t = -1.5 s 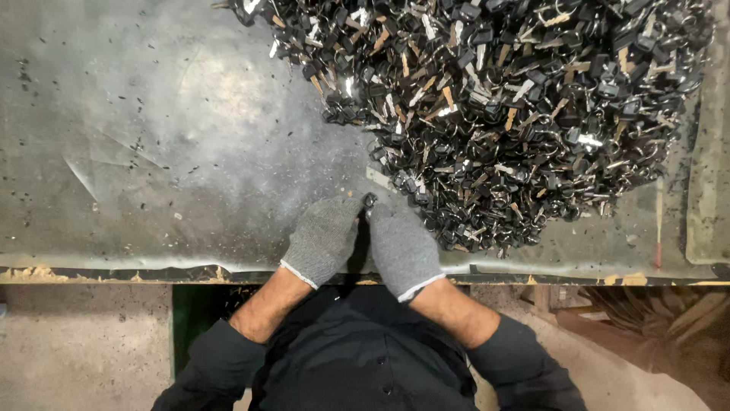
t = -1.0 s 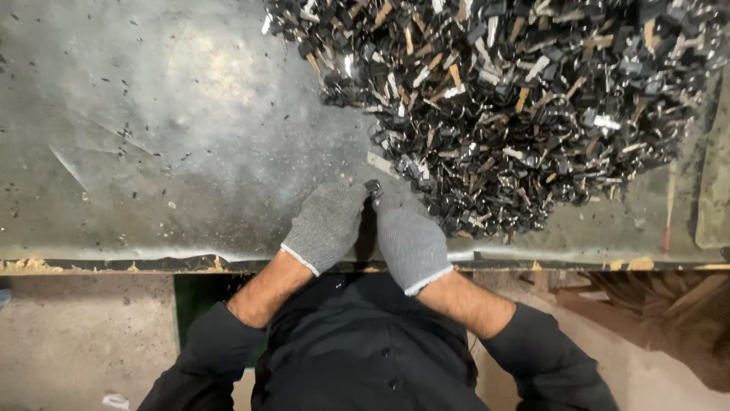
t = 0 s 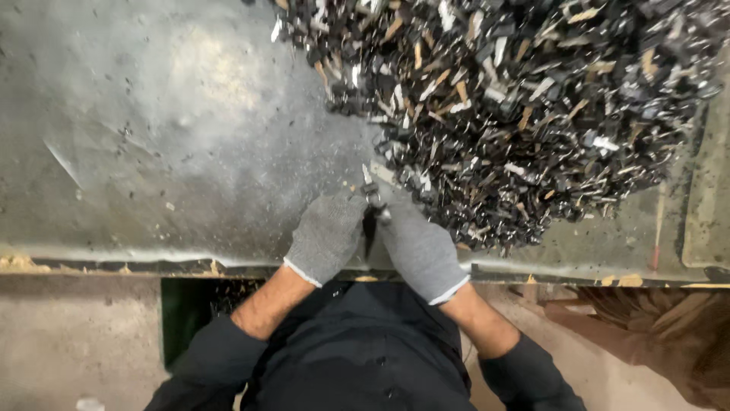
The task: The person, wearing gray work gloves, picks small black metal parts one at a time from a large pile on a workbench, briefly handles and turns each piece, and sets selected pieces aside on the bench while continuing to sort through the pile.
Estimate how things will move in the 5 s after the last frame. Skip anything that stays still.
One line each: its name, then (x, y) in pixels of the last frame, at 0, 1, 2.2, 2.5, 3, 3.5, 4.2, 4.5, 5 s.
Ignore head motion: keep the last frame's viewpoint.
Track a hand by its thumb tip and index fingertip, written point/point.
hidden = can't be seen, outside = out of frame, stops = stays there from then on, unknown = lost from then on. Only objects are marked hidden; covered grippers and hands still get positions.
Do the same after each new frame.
black-headed keys on a ring: (371, 191) (370, 195) (376, 202) (364, 203) (368, 202) stops
small silver trimming blade: (384, 213) (382, 202) (379, 214) (380, 210) (383, 212) (369, 211) (373, 209) (377, 216) (373, 211)
right hand: (388, 226)/(385, 187) (384, 225)/(395, 212) (381, 215)/(394, 206) (378, 221)/(390, 206) (393, 239)/(395, 221) (384, 218)/(397, 186) (380, 228)/(383, 213) (379, 230)/(384, 213) (374, 225)/(381, 197)

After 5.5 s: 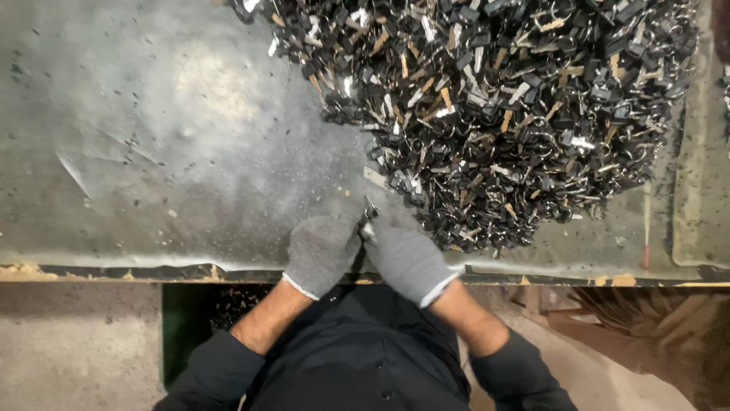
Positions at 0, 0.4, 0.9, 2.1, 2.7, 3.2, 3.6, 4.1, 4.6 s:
black-headed keys on a ring: (368, 212) (342, 227) hidden hidden hidden hidden hidden hidden hidden
black-headed keys on a ring: hidden hidden (379, 155) (362, 208) (362, 196) (369, 209) (370, 209) (365, 201) (367, 204)
small silver trimming blade: (368, 231) (379, 228) (379, 229) (372, 222) (365, 220) (367, 229) (369, 247) (371, 228) (367, 218)
left hand: (351, 232)/(357, 213) (330, 245)/(322, 239) (374, 168)/(370, 159) (353, 224)/(353, 211) (347, 221)/(357, 199) (350, 230)/(345, 224) (356, 213)/(376, 204) (352, 217)/(348, 203) (349, 219)/(350, 210)
right hand: (370, 248)/(382, 231) (377, 244)/(383, 233) (377, 242)/(388, 214) (371, 239)/(374, 193) (363, 233)/(372, 208) (381, 234)/(388, 214) (366, 255)/(382, 234) (367, 242)/(373, 217) (369, 233)/(383, 224)

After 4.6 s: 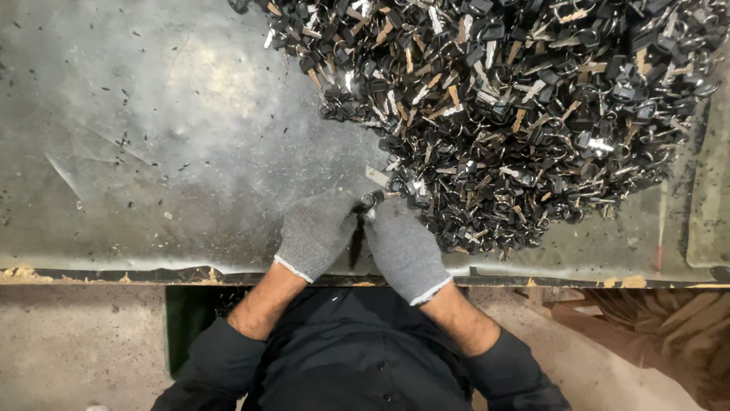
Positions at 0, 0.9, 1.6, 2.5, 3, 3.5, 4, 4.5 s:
small silver trimming blade: (371, 215) (380, 212) (376, 210) (379, 221) (375, 212) (376, 224) (379, 226) (383, 223)
left hand: (352, 216)/(352, 206) (358, 211)/(359, 192) (357, 220)/(364, 190) (356, 222)/(348, 218) (354, 227)/(349, 222) (368, 214)/(366, 204) (361, 220)/(369, 199) (358, 217)/(351, 202)
right hand: (373, 229)/(387, 221) (379, 221)/(384, 215) (382, 214)/(390, 187) (398, 239)/(399, 227) (388, 224)/(394, 219) (383, 236)/(387, 206) (380, 244)/(395, 218) (377, 238)/(391, 211)

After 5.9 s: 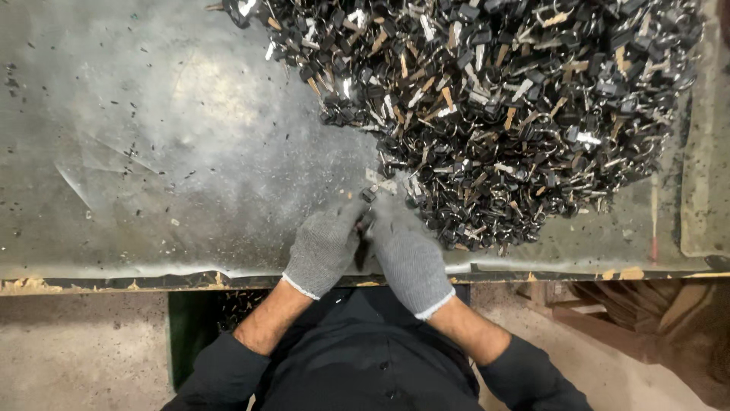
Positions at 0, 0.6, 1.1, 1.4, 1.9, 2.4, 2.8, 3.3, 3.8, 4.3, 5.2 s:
black-headed keys on a ring: (367, 198) (371, 206) (371, 207) (367, 215) (360, 203) (361, 205) (361, 204) (373, 209) (374, 200) (370, 198) (376, 202)
small silver trimming blade: (370, 232) (377, 233) (373, 219) (371, 246) (375, 216) (377, 216) (374, 226) (385, 217) (372, 227) (385, 204) (371, 224)
left hand: (351, 231)/(359, 201) (353, 230)/(353, 220) (358, 233)/(354, 226) (360, 216)/(378, 200) (358, 223)/(354, 207) (356, 227)/(356, 214) (355, 225)/(356, 213) (358, 225)/(358, 214) (359, 222)/(361, 210) (358, 219)/(357, 196) (352, 230)/(361, 213)
right hand: (385, 228)/(386, 203) (379, 244)/(385, 197) (375, 232)/(384, 212) (373, 257)/(385, 250) (375, 237)/(382, 212) (370, 232)/(380, 213) (378, 231)/(390, 215) (384, 235)/(396, 226) (393, 225)/(395, 197) (378, 214)/(393, 177) (363, 241)/(374, 221)

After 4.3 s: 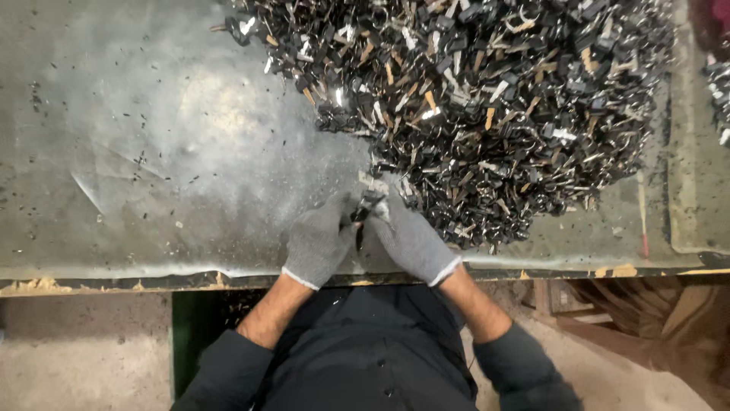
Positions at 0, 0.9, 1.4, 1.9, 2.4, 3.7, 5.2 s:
black-headed keys on a ring: hidden hidden hidden (374, 200) (359, 204) (368, 207) (369, 207)
small silver trimming blade: (381, 210) (367, 228) (377, 238) (371, 245) (375, 226) (382, 219) (376, 221)
left hand: (355, 224)/(353, 201) (349, 234)/(357, 218) (308, 248)/(318, 240) (376, 214)/(375, 200) (354, 226)/(357, 209) (356, 225)/(353, 196) (357, 233)/(356, 216)
right hand: (375, 219)/(389, 183) (360, 245)/(370, 225) (379, 248)/(360, 226) (376, 254)/(383, 211) (368, 240)/(372, 196) (376, 231)/(382, 211) (380, 240)/(383, 213)

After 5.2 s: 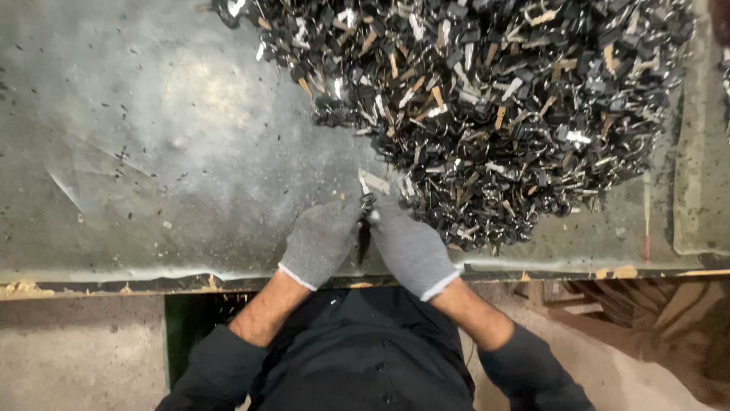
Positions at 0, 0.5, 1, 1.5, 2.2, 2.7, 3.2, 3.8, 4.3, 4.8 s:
black-headed keys on a ring: (367, 201) (360, 197) (366, 216) (365, 210) (364, 204) (362, 205) (360, 202) (363, 215) (368, 210) hidden
small silver trimming blade: (374, 216) (367, 227) (377, 226) (372, 218) (390, 221) (374, 215) (372, 207) (377, 224) stops
left hand: (355, 228)/(354, 211) (350, 230)/(363, 210) (355, 228)/(349, 221) (356, 230)/(351, 227) (349, 216)/(349, 194) (350, 225)/(355, 202) (346, 219)/(352, 201) (350, 226)/(348, 204) (351, 231)/(351, 225) (308, 163)/(294, 156)
right hand: (377, 235)/(381, 207) (378, 232)/(382, 212) (380, 240)/(386, 206) (377, 230)/(379, 202) (386, 236)/(393, 209) (376, 229)/(387, 224) (376, 224)/(386, 219) (383, 240)/(386, 223) (375, 236)/(390, 214) (373, 235)/(386, 221)

